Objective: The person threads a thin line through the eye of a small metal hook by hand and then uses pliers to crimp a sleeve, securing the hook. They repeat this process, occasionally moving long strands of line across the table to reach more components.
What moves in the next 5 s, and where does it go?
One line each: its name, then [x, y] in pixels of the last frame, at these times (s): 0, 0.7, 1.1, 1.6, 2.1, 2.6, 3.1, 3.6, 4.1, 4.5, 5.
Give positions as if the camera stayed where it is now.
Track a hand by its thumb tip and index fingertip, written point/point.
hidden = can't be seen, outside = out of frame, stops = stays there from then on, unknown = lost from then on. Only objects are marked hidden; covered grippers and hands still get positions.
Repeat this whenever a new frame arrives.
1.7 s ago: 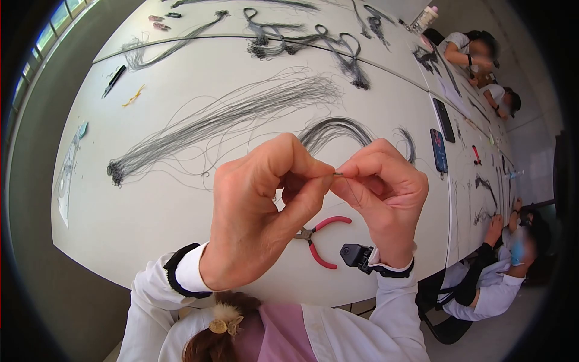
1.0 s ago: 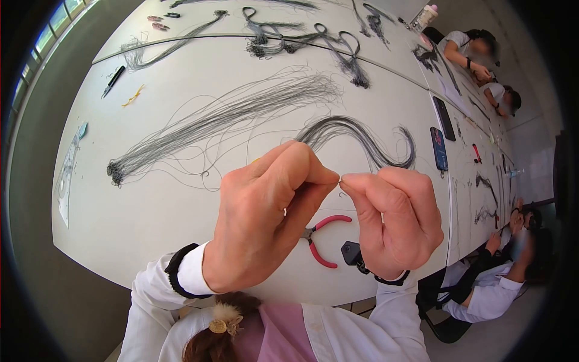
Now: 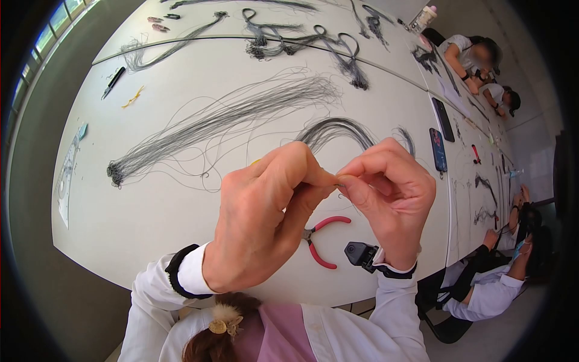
small metal hook with thin line: [337, 181] [328, 176] [336, 183] [338, 182] [336, 178] [323, 163] [239, 95] [278, 111] [342, 182] stops
left hand: [311, 185]/[314, 188] [304, 175]/[307, 177] [312, 184]/[312, 188] [318, 186]/[316, 188] [314, 179]/[317, 181] [304, 165]/[305, 163] [235, 93]/[243, 98] [268, 115]/[269, 119] [323, 183]/[319, 180] [323, 188]/[323, 184] [328, 189]/[322, 185]
right hand: [340, 180]/[346, 175] [342, 189]/[342, 181] [348, 182]/[355, 172] [344, 181]/[350, 177] [335, 183]/[339, 177] [317, 202]/[325, 197] [290, 315]/[270, 314] [289, 306]/[282, 297] [354, 202]/[362, 178] [355, 195]/[359, 185] [354, 194]/[359, 184]

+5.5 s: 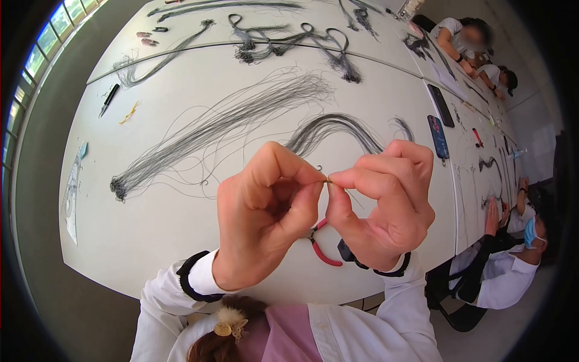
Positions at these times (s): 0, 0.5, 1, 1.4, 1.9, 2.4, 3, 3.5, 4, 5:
small metal hook with thin line: [327, 181] [326, 182] [324, 180] [323, 180] [335, 190] [339, 192] [338, 189] [339, 195] [337, 197] [342, 206]
left hand: [311, 185]/[304, 184] [313, 187]/[306, 184] [311, 185]/[305, 184] [309, 184]/[303, 184] [312, 197]/[313, 193] [315, 194]/[319, 195] [313, 195]/[315, 191] [329, 206]/[319, 196] [322, 198]/[320, 194] [311, 212]/[332, 200]
right hand: [339, 183]/[343, 176] [339, 185]/[340, 174] [338, 183]/[337, 173] [338, 184]/[339, 176] [344, 194]/[349, 187] [347, 197]/[349, 192] [346, 192]/[354, 190] [350, 196]/[357, 193] [349, 198]/[355, 195] [350, 206]/[345, 200]

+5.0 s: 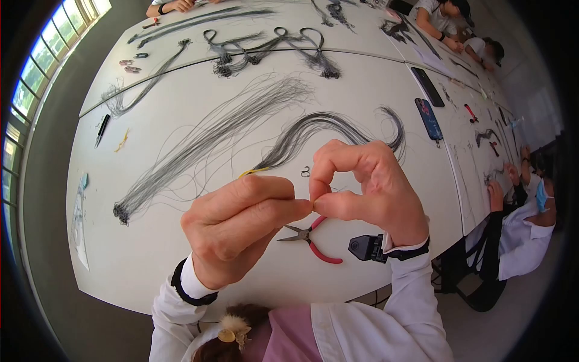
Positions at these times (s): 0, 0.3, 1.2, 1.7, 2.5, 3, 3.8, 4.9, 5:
red-handled pliers: [311, 236] [311, 236] [311, 236] [311, 236] [331, 236] [372, 201] [369, 206] [477, 174] [478, 173]
small metal hook with thin line: [313, 205] [316, 210] [303, 192] [298, 190] [293, 179] [299, 195] [302, 193] [291, 162] [286, 157]
left hand: [285, 215]/[299, 201] [297, 218]/[305, 212] [294, 196]/[287, 194] [283, 198]/[278, 195] [277, 189]/[269, 188] [282, 203]/[276, 200] [283, 198]/[275, 197] [249, 180]/[241, 180] [244, 176]/[236, 177]
right hand: [321, 205]/[316, 199] [321, 208]/[316, 205] [313, 196]/[313, 191] [329, 223]/[326, 188] [338, 246]/[340, 223] [376, 203]/[386, 180] [377, 207]/[379, 189] [473, 176]/[480, 168] [475, 176]/[482, 169]

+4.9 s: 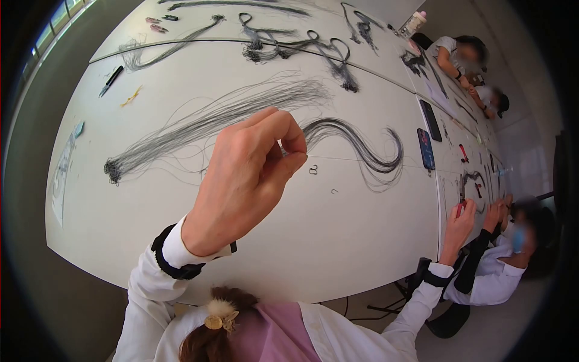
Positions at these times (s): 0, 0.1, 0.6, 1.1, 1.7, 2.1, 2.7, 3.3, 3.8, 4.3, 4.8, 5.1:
red-handled pliers: [462, 205] [463, 204] [464, 202] [405, 227] [319, 239] [390, 207] [371, 210] hidden hidden hidden hidden hidden
small metal hook with thin line: [308, 156] [303, 151] [290, 136] [297, 134] [309, 142] [294, 126] [338, 193] [331, 184] stops
left hand: [291, 158]/[288, 156] [288, 154]/[283, 152] [274, 138]/[269, 137] [286, 138]/[284, 138] [298, 147]/[296, 130] [284, 135]/[274, 95] [322, 197]/[318, 152] [316, 187]/[304, 144] [316, 186]/[307, 146] [315, 186]/[309, 147] stops
right hand: [459, 206]/[466, 200] [460, 206]/[467, 201] [462, 202]/[468, 202] [402, 241]/[412, 223] [325, 253]/[329, 230] [387, 224]/[393, 204] [361, 222]/[375, 198] [336, 190]/[334, 181] [338, 189]/[337, 183] stops

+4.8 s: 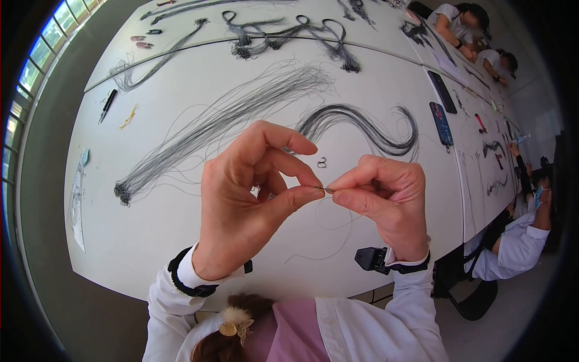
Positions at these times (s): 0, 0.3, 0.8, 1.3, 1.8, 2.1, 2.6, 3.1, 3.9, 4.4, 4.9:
small metal hook with thin line: [326, 189] [326, 190] [328, 186] [331, 188] [270, 184] [208, 152] [195, 132] hidden hidden hidden hidden
left hand: [312, 193]/[298, 152] [311, 195]/[299, 155] [326, 204]/[315, 173] [317, 191]/[316, 189] [217, 189]/[216, 195] [122, 194]/[124, 201] [117, 196]/[116, 195] [117, 195]/[117, 193] [255, 168]/[251, 158] [263, 160]/[262, 154] [270, 150]/[268, 142]
right hand: [338, 195]/[335, 189] [338, 196]/[335, 190] [341, 188]/[337, 182] [335, 193]/[332, 186] [320, 181]/[321, 180] [337, 107]/[337, 109] [310, 67]/[310, 63] [296, 122]/[290, 119] [298, 152]/[298, 150] [295, 144]/[295, 140] [295, 137]/[293, 138]

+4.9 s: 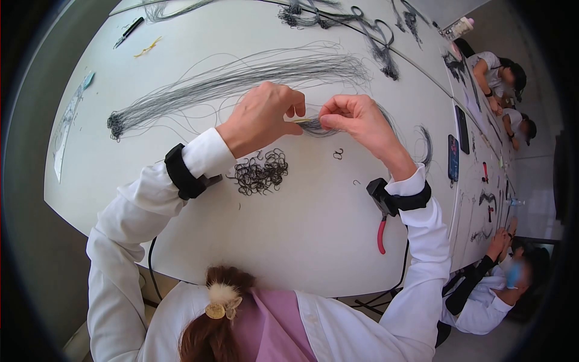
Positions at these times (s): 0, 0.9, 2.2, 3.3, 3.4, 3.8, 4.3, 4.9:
single thin line strand: hidden hidden [329, 109] [412, 113] [404, 114] [405, 117] [388, 202] [352, 265]
left hand: [294, 124]/[294, 114] [295, 118]/[292, 114] [287, 126]/[288, 118] [355, 125]/[363, 79] [383, 140]/[382, 110] [324, 112]/[318, 121] [306, 236]/[315, 238] [330, 255]/[353, 253]
right hand: [325, 119]/[322, 120] [326, 120]/[325, 113] [334, 109]/[334, 106] [419, 112]/[418, 116] [413, 117]/[414, 120] [446, 138]/[443, 138] [470, 177]/[470, 174] [346, 274]/[350, 236]

